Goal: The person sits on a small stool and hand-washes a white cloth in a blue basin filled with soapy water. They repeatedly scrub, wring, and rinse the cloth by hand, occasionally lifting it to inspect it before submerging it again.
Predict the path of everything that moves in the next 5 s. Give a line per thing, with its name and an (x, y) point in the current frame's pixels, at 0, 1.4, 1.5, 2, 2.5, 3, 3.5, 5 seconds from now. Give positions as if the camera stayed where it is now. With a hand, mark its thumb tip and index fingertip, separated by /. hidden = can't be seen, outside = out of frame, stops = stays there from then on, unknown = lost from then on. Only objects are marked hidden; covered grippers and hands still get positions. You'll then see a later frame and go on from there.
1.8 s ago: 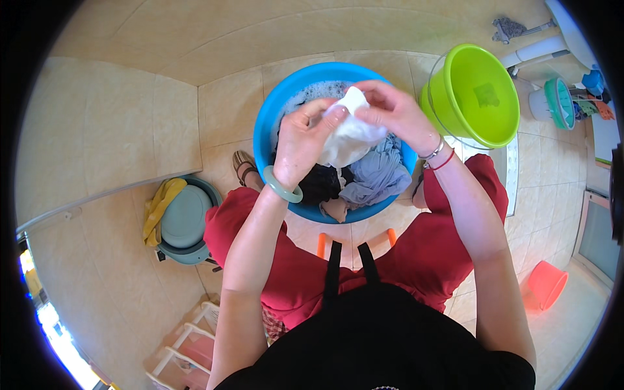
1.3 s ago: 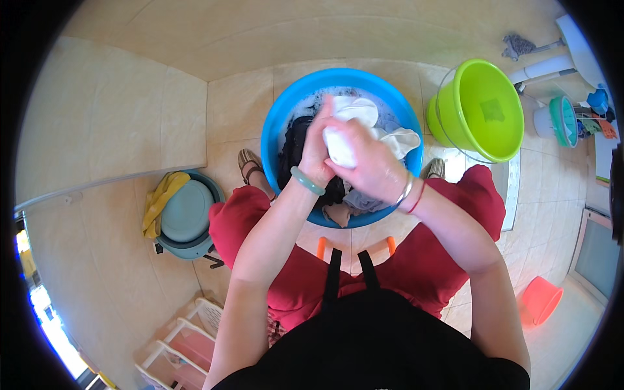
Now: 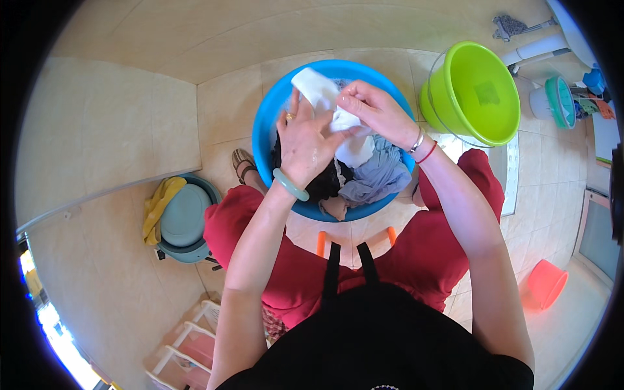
white cloth: (341, 119) (350, 126) (377, 131) (350, 116) (340, 119) (347, 98) (365, 106) (360, 108)
left hand: (349, 128)/(335, 112) (317, 90)/(328, 105) (317, 101)/(324, 112) (321, 103)/(325, 114) (295, 81)/(315, 103) (253, 78)/(279, 77) (315, 110)/(308, 100) (335, 112)/(338, 102)
right hand: (341, 102)/(342, 103) (306, 160)/(322, 158) (318, 124)/(327, 128) (318, 138)/(329, 135) (364, 97)/(367, 87) (423, 64)/(417, 66) (442, 56)/(436, 56) (390, 85)/(394, 83)

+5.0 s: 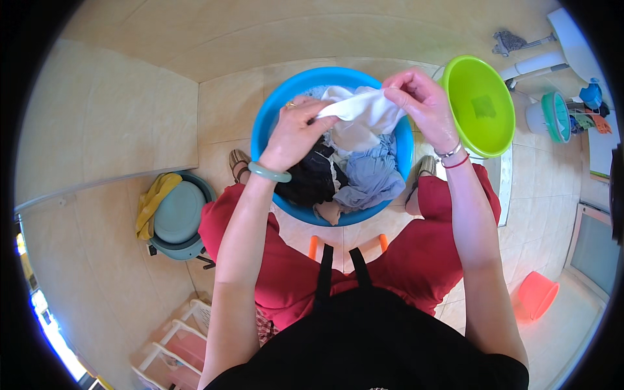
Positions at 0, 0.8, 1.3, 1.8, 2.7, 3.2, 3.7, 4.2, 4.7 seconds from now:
white cloth: (359, 115) (334, 136) (373, 128) (354, 116) (361, 125) (365, 134) (334, 135) (349, 124) (373, 124)
left hand: (334, 118)/(338, 108) (315, 105)/(327, 102) (337, 143)/(334, 114) (307, 94)/(311, 85) (320, 103)/(326, 110) (316, 103)/(323, 113) (323, 107)/(339, 107) (268, 97)/(302, 92) (343, 115)/(344, 115)
right hand: (389, 94)/(392, 92) (367, 163)/(366, 144) (410, 78)/(392, 89) (389, 125)/(378, 101) (305, 140)/(315, 141) (304, 140)/(313, 143) (328, 109)/(340, 118) (399, 65)/(371, 91) (394, 77)/(372, 95)

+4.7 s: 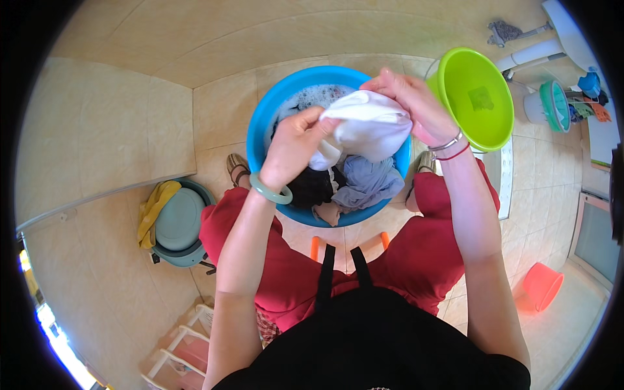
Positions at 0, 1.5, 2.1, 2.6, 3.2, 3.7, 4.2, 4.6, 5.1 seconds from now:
white cloth: (365, 125) (366, 143) (351, 123) (346, 125) (352, 138) (347, 134) stops
left hand: (334, 117)/(336, 117) (330, 162)/(323, 141) (311, 121)/(306, 82) (315, 89)/(330, 84) (311, 105)/(323, 109) (308, 114)/(319, 116) (310, 126)/(323, 121) (309, 118)/(317, 125) (310, 117)/(317, 127)
right hand: (383, 75)/(363, 94) (382, 108)/(373, 105) (380, 111)/(376, 87) (306, 176)/(302, 157) (304, 145)/(313, 146) (299, 146)/(308, 142) (302, 139)/(310, 138) (298, 149)/(302, 146) (303, 140)/(310, 140)

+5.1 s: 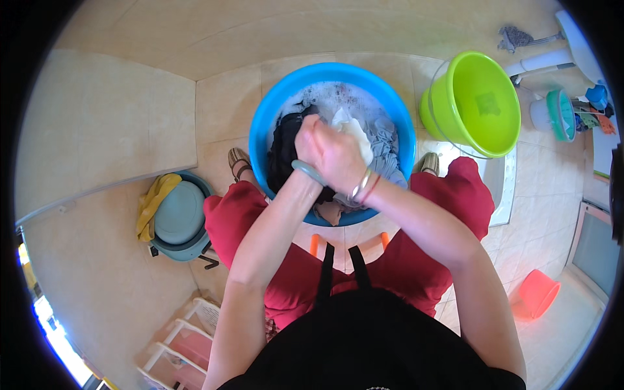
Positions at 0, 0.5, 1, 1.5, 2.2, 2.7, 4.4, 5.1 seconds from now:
white cloth: (353, 133) (335, 141) (338, 134) (342, 130) (339, 140) (339, 139) (345, 146) (340, 126)
left hand: (316, 115)/(322, 126) (297, 104)/(300, 122) (318, 116)/(323, 110) (319, 126)/(325, 124) (326, 125)/(320, 112) (319, 107)/(324, 111) (332, 119)/(332, 120) (319, 116)/(339, 124)
right hand: (308, 139)/(314, 140) (358, 142)/(364, 129) (325, 174)/(317, 163) (313, 137)/(318, 141) (335, 123)/(334, 110) (326, 107)/(327, 106) (341, 111)/(343, 109) (302, 149)/(318, 151)

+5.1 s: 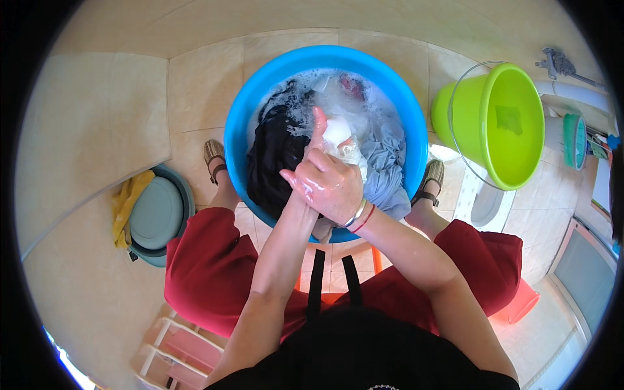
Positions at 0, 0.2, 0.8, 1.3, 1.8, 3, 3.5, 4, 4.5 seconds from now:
white cloth: (341, 142) (340, 137) (339, 129) (335, 147) (330, 125) (335, 126) (337, 147) (331, 128) (354, 151)
left hand: (313, 122)/(339, 136) (303, 131)/(326, 138) (306, 115)/(302, 111) (320, 125)/(317, 110) (317, 105)/(316, 94) (309, 111)/(305, 112) (323, 121)/(319, 116) (306, 104)/(317, 98) (326, 128)/(345, 122)
right hand: (289, 175)/(311, 179) (298, 155)/(313, 163) (368, 101)/(373, 93) (331, 116)/(333, 100) (311, 169)/(308, 164) (357, 101)/(359, 92) (336, 115)/(330, 106) (300, 165)/(302, 161) (294, 167)/(312, 179)

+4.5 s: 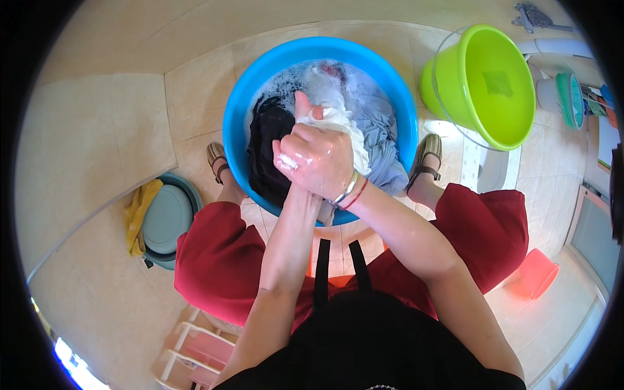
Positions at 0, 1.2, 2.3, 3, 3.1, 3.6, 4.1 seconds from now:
white cloth: (337, 125) (324, 97) (326, 118) (311, 127) (310, 125) (313, 113) (324, 103)
left hand: (310, 109)/(327, 102) (273, 100)/(261, 69) (311, 115)/(305, 106) (281, 97)/(308, 88) (284, 100)/(305, 88) (293, 99)/(310, 105) (299, 110)/(296, 103)
right hand: (282, 145)/(299, 153) (395, 69)/(385, 59) (326, 100)/(329, 86) (295, 198)/(291, 182) (290, 197)/(288, 180) (289, 132)/(296, 132) (354, 86)/(359, 85)

